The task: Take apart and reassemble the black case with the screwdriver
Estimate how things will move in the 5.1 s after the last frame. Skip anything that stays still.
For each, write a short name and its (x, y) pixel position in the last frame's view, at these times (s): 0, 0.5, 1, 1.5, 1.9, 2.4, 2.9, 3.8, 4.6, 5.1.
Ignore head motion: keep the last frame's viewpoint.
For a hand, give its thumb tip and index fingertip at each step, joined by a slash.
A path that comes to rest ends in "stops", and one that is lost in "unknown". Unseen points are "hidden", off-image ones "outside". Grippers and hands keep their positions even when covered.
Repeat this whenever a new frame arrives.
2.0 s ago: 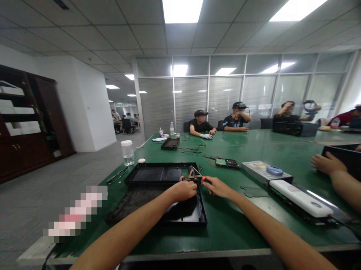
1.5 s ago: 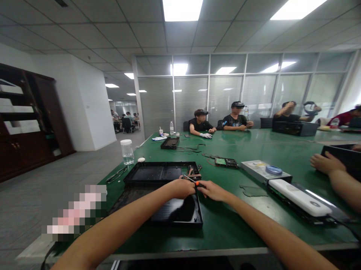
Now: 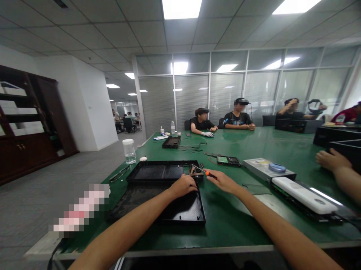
orange-handled screwdriver: (207, 173) (210, 166) (210, 178) (210, 179) (200, 177) (197, 173) (215, 178) (211, 238) (213, 177) (211, 177)
black case half with ribbon cables: (164, 173) (164, 173) (164, 173) (164, 173) (164, 173) (164, 173) (164, 173) (165, 172) (160, 196) (161, 205)
black case half with small gold board: (159, 203) (159, 203) (159, 203) (159, 203) (159, 203) (159, 203) (159, 203) (164, 210) (173, 170) (171, 174)
left hand: (199, 191)/(197, 191) (195, 192)/(197, 193) (196, 191)/(198, 186) (195, 192)/(197, 188) (196, 192)/(197, 189) (195, 192)/(197, 188) (196, 191)/(197, 188) (169, 185)/(169, 180) (162, 222)/(161, 220) (175, 190)/(170, 191)
right hand: (208, 179)/(203, 170) (215, 176)/(213, 169) (215, 170)/(216, 173) (214, 170)/(215, 175) (200, 167)/(201, 168) (195, 163)/(201, 163) (220, 165)/(221, 171) (216, 236)/(213, 233) (216, 182)/(210, 173) (208, 180)/(212, 185)

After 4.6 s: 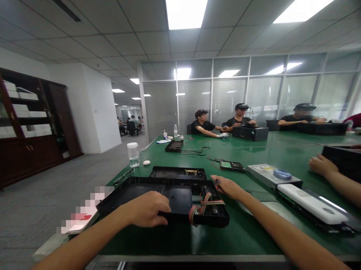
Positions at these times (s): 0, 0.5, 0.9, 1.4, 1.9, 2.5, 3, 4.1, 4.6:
orange-handled screwdriver: (217, 182) (215, 183) (215, 185) (214, 183) (215, 181) (214, 177) (216, 182) (211, 182) (210, 183)
black case half with ribbon cables: (166, 200) (166, 210) stops
left hand: (169, 225)/(169, 224) (181, 194)/(175, 195) (176, 190)/(178, 187) (183, 190)/(183, 191) (202, 193)/(205, 192) (201, 195)/(204, 195) stops
right hand: (220, 188)/(214, 179) (212, 185)/(216, 190) (213, 188)/(218, 192) (212, 186)/(217, 191) (212, 184)/(217, 190) (219, 183)/(218, 178) (221, 171)/(221, 175) (212, 178)/(214, 180) (208, 175)/(213, 178)

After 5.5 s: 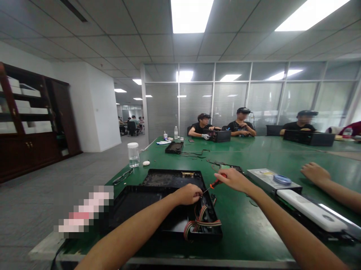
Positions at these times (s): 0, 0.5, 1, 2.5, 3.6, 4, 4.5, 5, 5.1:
orange-handled screwdriver: (213, 185) (228, 168) (216, 240) (221, 186) (204, 196) (204, 196) (210, 186) (214, 183) (214, 183)
black case half with small gold board: (173, 179) (173, 179) (174, 180) (166, 214) (162, 215) stops
left hand: (198, 198)/(202, 198) (187, 196)/(188, 197) (184, 184)/(180, 186) (171, 227)/(172, 222) (197, 201)/(197, 199) (197, 202)/(196, 202) (201, 203)/(201, 202) (202, 201)/(198, 202) (201, 201)/(197, 202)
right hand: (216, 177)/(220, 181) (227, 175)/(227, 175) (218, 230)/(213, 225) (222, 188)/(216, 185) (204, 199)/(205, 202) (202, 199)/(205, 203) (206, 188)/(211, 194) (210, 184)/(214, 192) (210, 184)/(215, 192)

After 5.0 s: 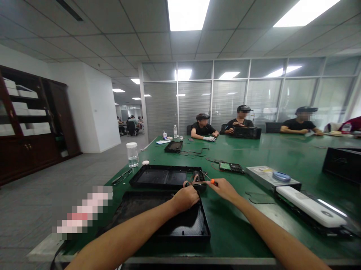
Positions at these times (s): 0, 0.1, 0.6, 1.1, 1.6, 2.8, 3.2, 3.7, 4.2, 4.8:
orange-handled screwdriver: (212, 181) (212, 181) (208, 174) (210, 188) (209, 187) (203, 180) (217, 178) (221, 171) (218, 250) (223, 197)
black case half with small gold board: (161, 214) (161, 214) (161, 214) (161, 214) (161, 214) (161, 214) (161, 214) (161, 214) (167, 221) (183, 168)
left hand: (200, 200)/(197, 200) (200, 199)/(196, 200) (197, 202)/(197, 204) (198, 201)/(199, 199) (198, 200)/(199, 199) (197, 202)/(198, 199) (197, 200)/(202, 195) (200, 205)/(201, 199) (169, 192)/(171, 181) (168, 202)/(164, 198)
right hand: (208, 183)/(213, 190) (209, 182)/(213, 190) (215, 183)/(213, 178) (215, 176)/(216, 180) (215, 177)/(216, 180) (203, 178)/(208, 178) (224, 171)/(224, 176) (211, 180)/(214, 180) (225, 251)/(221, 250) (208, 192)/(203, 186)

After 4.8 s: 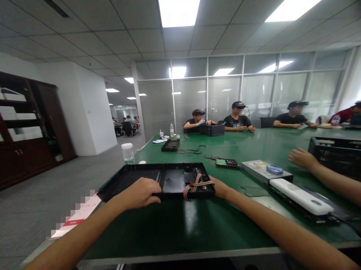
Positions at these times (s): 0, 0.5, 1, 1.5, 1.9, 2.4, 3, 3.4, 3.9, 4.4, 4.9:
orange-handled screwdriver: (217, 193) (219, 173) (208, 181) (206, 186) (208, 181) (211, 177) (210, 166) (210, 177) (208, 180) (207, 182) (195, 181)
black case half with ribbon cables: (161, 182) (161, 203) (157, 209) stops
black case half with small gold board: (175, 167) (165, 177) stops
left hand: (161, 202)/(158, 198) (160, 223)/(156, 217) (171, 186)/(174, 182) (173, 190)/(176, 189) (177, 187)/(179, 187) (193, 192)/(195, 192) (192, 193)/(195, 194) (193, 190)/(196, 191) (193, 193)/(195, 193) stops
right hand: (202, 189)/(197, 184) (218, 177)/(218, 177) (205, 185)/(201, 181) (207, 191)/(208, 193) (206, 185)/(211, 192) (207, 180)/(213, 187) (213, 176)/(212, 169) (217, 167)/(216, 173) (214, 170)/(215, 175) (213, 172)/(214, 177) (194, 176)/(195, 171)

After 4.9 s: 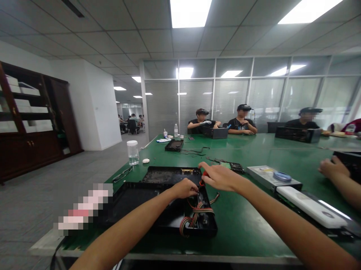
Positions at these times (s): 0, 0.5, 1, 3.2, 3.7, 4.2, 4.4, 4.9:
orange-handled screwdriver: (202, 181) (202, 179) (217, 185) (224, 172) (221, 172) (220, 226) (218, 252) (213, 231)
black case half with small gold board: (172, 176) (172, 176) (172, 176) (172, 176) (172, 176) (172, 176) (176, 175) (175, 166)
right hand: (202, 177)/(202, 171) (199, 171)/(207, 172) (224, 172)/(223, 180) (218, 178)/(221, 178) (216, 179)/(219, 180) (218, 223)/(218, 223) (228, 252)/(214, 239) (222, 237)/(216, 233)

